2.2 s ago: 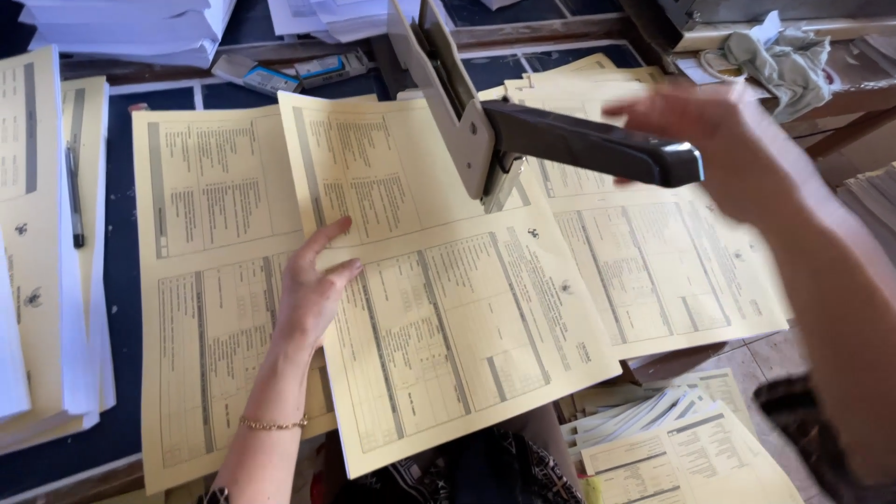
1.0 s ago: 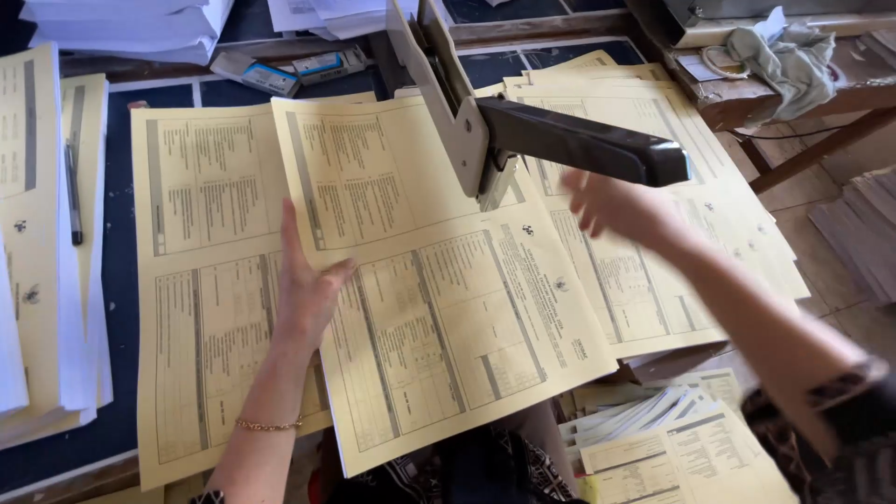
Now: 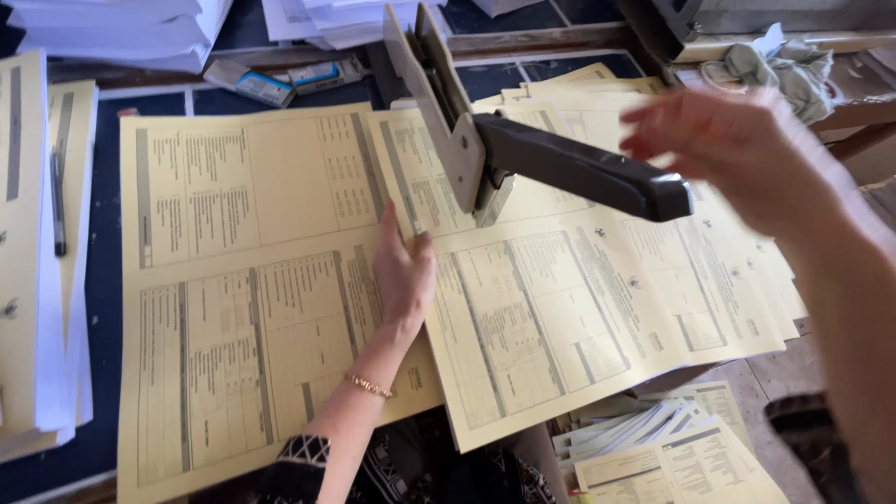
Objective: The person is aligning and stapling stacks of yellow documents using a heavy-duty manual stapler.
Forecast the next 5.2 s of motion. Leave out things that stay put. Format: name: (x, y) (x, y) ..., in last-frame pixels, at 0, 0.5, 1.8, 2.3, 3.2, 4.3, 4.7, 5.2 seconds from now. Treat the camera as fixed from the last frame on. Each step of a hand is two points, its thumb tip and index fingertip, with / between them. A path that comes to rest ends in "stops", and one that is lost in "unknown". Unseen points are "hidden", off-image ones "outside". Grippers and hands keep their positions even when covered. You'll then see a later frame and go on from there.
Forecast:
black lever of heavy-duty stapler: (581, 167) (539, 218) (587, 168) stops
yellow form booklet: (525, 252) (520, 256) (565, 260) (670, 227) (665, 232) stops
yellow form booklet: (263, 263) (263, 263) (246, 257) (262, 266) (267, 277) (169, 243) (192, 223) (350, 323)
left hand: (425, 236)/(397, 190) (425, 235)/(390, 191) (249, 382)/(246, 340) (328, 468)/(326, 380) (325, 470)/(334, 401) outside outside (242, 378)/(232, 351)
right hand: (646, 138)/(629, 131) (527, 263)/(521, 166) (641, 405)/(623, 433) (730, 359)/(724, 384) (391, 305)/(379, 291) (420, 286)/(419, 248) (419, 210)/(415, 151) (487, 350)/(476, 289)

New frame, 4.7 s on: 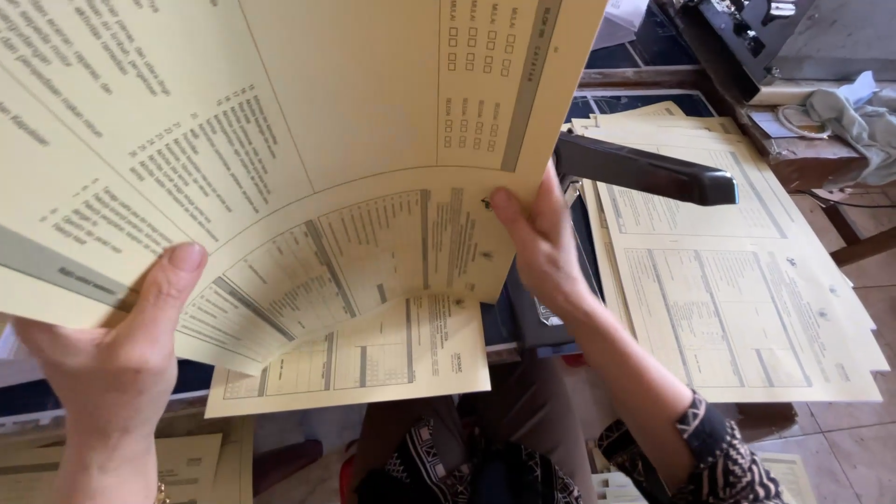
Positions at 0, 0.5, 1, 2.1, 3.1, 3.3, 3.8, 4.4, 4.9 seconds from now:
black lever of heavy-duty stapler: (644, 168) (644, 168) (644, 168) (587, 219) (635, 180) (635, 180) (635, 180) (573, 218) (642, 169)
yellow form booklet: (322, 189) (423, 296) (501, 266) (483, 261) (585, 261) (590, 253) (573, 252) (556, 253) (593, 251)
left hand: (190, 243)/(86, 176) (328, 328)/(320, 308) (428, 266)/(394, 230) (417, 265)/(421, 228) (482, 240)/(444, 195) (484, 237)/(449, 201) (494, 235)/(463, 206) (490, 236)/(463, 207) (449, 381)/(442, 286)
right hand: (498, 192)/(499, 147) (538, 336)/(531, 286) (612, 297)/(612, 270) (570, 253)/(586, 174) (676, 277)/(674, 267) (688, 274)/(698, 252) (639, 81)/(632, 90) (567, 263)/(553, 226) (621, 376)/(601, 422)

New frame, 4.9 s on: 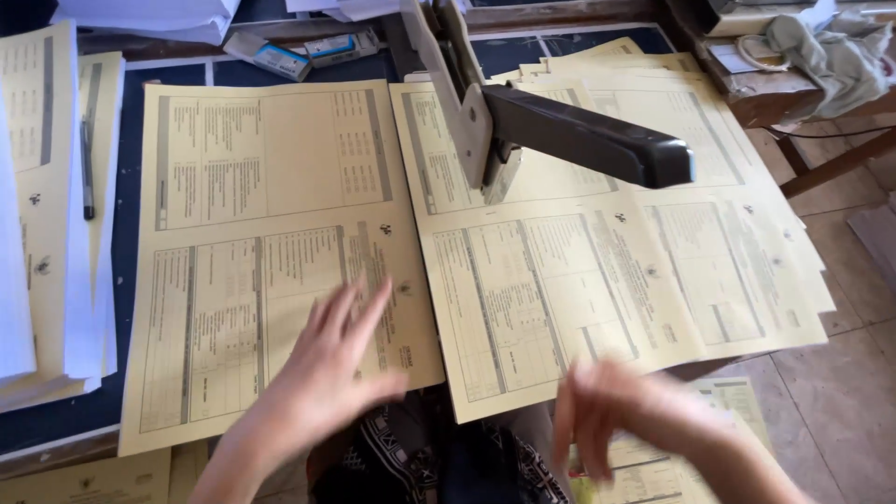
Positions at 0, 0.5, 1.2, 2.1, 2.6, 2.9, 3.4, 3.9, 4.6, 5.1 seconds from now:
black lever of heavy-duty stapler: (588, 136) (588, 136) (588, 136) (588, 136) (588, 136) (588, 136) (588, 136) (588, 136) (556, 186) (580, 139)
yellow form booklet: (539, 230) (629, 218) (670, 218) stops
yellow form booklet: (273, 235) (250, 224) (326, 344) (196, 211) (333, 308) (430, 269) (443, 247) (440, 245) (438, 247) (463, 255)
left hand: (400, 377)/(383, 275) (236, 340)/(240, 329) (386, 467)/(359, 427) (24, 370)/outside (223, 352)/(226, 325) (347, 284)/(348, 268) (357, 266)/(288, 187) (352, 261)/(347, 209) (349, 265)/(284, 192) (365, 256)/(319, 201)
right hand: (573, 367)/(555, 414) (693, 367)/(693, 398) (468, 348)/(458, 361) (422, 196)/(437, 161) (475, 288)/(467, 258) (543, 247)/(541, 229) (559, 232)/(559, 213) (594, 56)/(578, 60) (530, 221)/(513, 145) (581, 253)/(590, 249)

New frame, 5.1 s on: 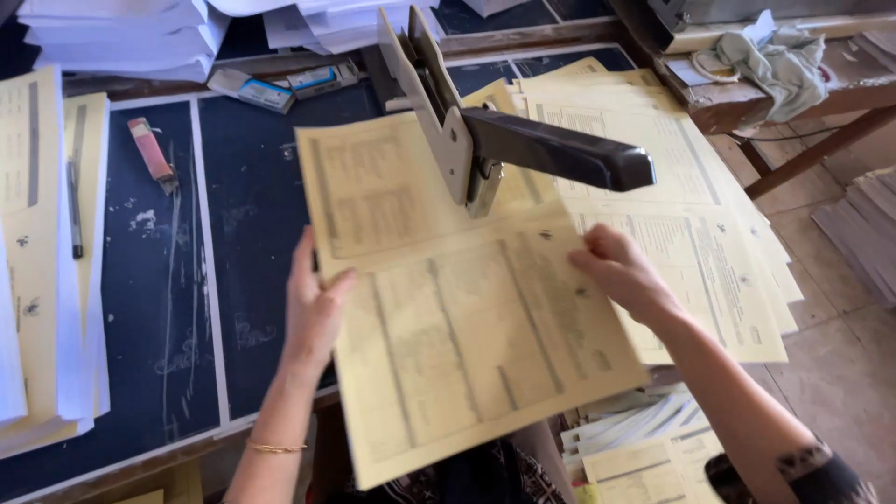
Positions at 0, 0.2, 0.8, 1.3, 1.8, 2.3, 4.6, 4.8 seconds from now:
black lever of heavy-duty stapler: (557, 148) (557, 148) (557, 148) (530, 204) (558, 155) stops
yellow form booklet: (455, 266) (519, 242) (513, 238) (512, 236) (513, 241) (553, 247) (634, 202) (634, 202)
left hand: (361, 271)/(312, 221) (416, 253)/(375, 210) (424, 244)/(396, 200) (422, 240)/(395, 201) (423, 242)/(393, 203) (452, 248)/(441, 212) unknown
right hand: (567, 257)/(576, 253) (614, 239)/(624, 228) (620, 117)/(609, 119) (509, 219)/(488, 155) (521, 106)/(502, 114) (612, 387)/(578, 408) (448, 393)/(445, 402) (422, 379)/(419, 389)

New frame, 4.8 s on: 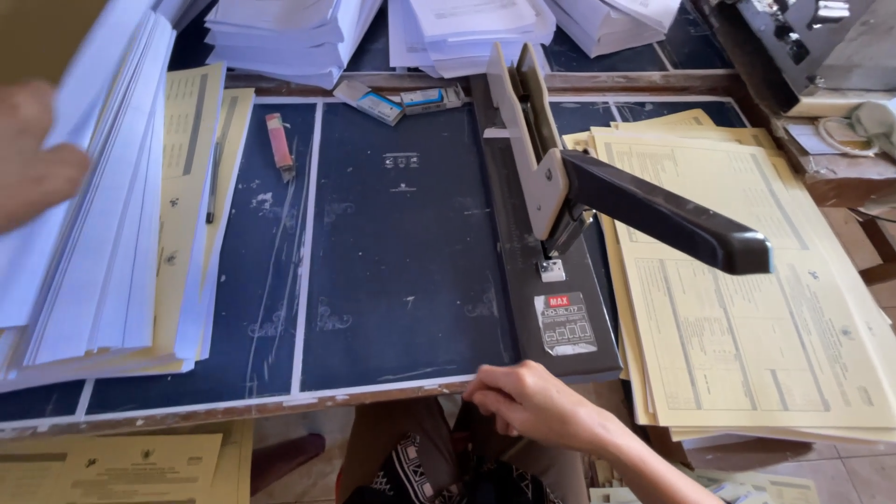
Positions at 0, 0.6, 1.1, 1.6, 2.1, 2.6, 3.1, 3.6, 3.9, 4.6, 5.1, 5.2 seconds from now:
yellow form booklet: hidden (309, 260) (334, 250) (333, 239) (338, 242) (336, 237) (339, 241) (340, 240) stops
stack of yellow and white forms: hidden (316, 273) (336, 264) (353, 254) stops
right hand: (474, 396)/(468, 405) (441, 291)/(434, 278) (441, 342)/(454, 281) (475, 309)/(460, 297) (494, 317)/(478, 306) (471, 263)/(457, 260) (456, 267)/(454, 275) (462, 267)/(445, 269) stops

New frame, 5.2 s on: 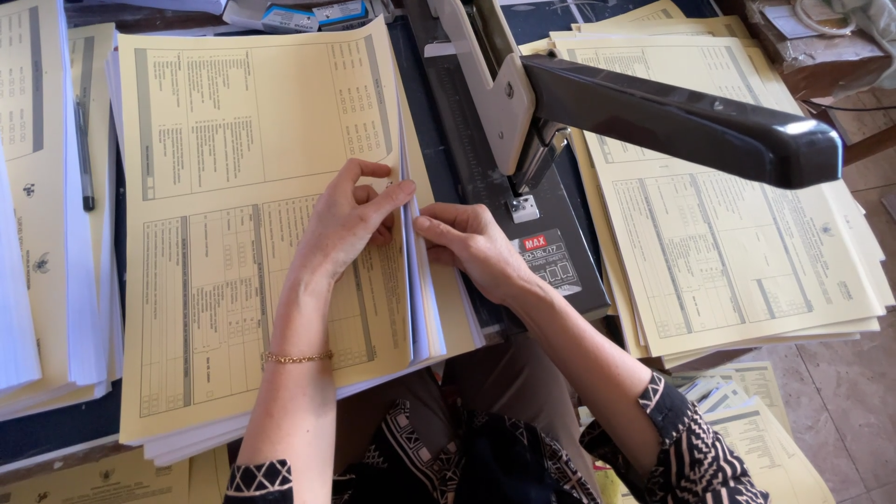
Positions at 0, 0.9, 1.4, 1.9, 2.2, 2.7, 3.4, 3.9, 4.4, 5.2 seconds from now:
black lever of heavy-duty stapler: (679, 118) (679, 118) (679, 118) (679, 118) (679, 118) (679, 118) (679, 118) (679, 118) (626, 170) (643, 112)
yellow form booklet: (263, 203) (275, 205) (212, 182) (175, 175) (365, 298) (457, 240) (457, 238) (452, 238) (460, 236) (464, 236)
left hand: (418, 181)/(389, 177) (385, 190)/(400, 202) (54, 251)/(44, 195) (39, 290)/outside (271, 359)/(257, 346) (365, 254)/(296, 185) (366, 233)/(303, 175) (364, 248)/(353, 185) (370, 246)/(357, 190) (368, 244)/(302, 179)
right hand: (412, 218)/(400, 227) (394, 189)/(412, 190) (455, 160)/(468, 145) (445, 207)/(436, 160) (522, 315)/(508, 269) (597, 246)/(596, 215) (593, 254)/(600, 220) (607, 211)/(622, 179) (592, 189)/(577, 119) (614, 160)/(601, 160)

